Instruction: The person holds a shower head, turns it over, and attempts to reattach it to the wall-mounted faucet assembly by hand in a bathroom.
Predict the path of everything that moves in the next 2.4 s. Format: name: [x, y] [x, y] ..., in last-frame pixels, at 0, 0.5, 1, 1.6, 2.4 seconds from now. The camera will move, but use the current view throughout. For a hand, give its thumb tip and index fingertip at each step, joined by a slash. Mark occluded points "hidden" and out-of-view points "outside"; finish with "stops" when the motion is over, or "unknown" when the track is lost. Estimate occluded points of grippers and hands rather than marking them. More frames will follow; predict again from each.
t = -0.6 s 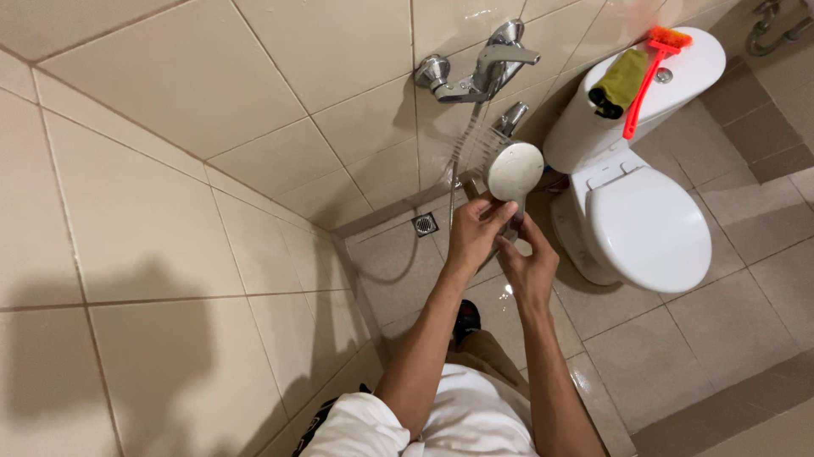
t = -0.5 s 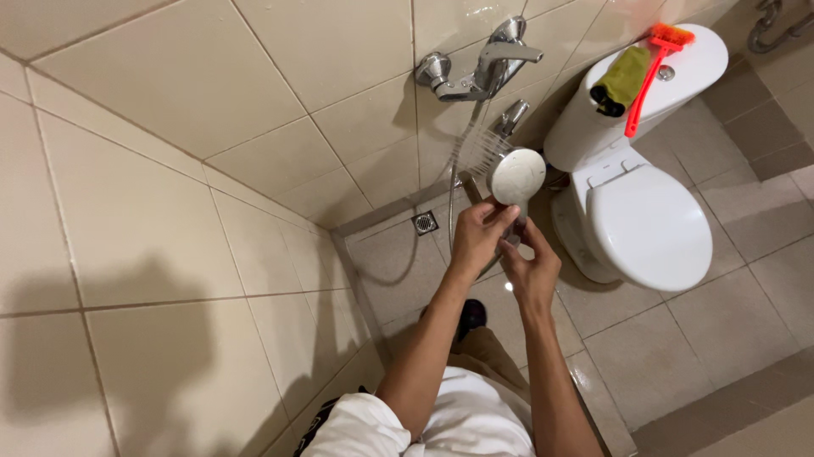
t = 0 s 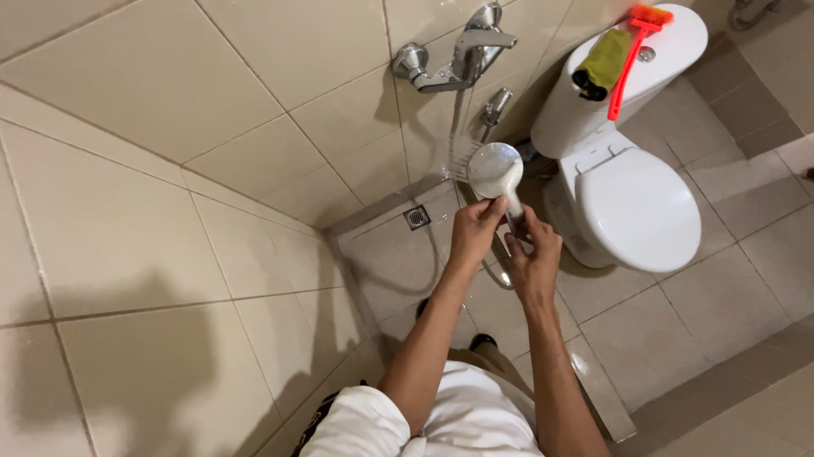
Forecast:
round chrome handheld shower head: [499, 179] [532, 192] [568, 196] [550, 186] [455, 161]
left hand: [505, 200]/[510, 207] [540, 215]/[543, 226] [572, 226]/[568, 222] [562, 220]/[556, 209] [477, 197]/[476, 187]
right hand: [507, 238]/[520, 206] [543, 256]/[557, 218] [560, 260]/[579, 221] [549, 241]/[565, 204] [477, 233]/[486, 192]

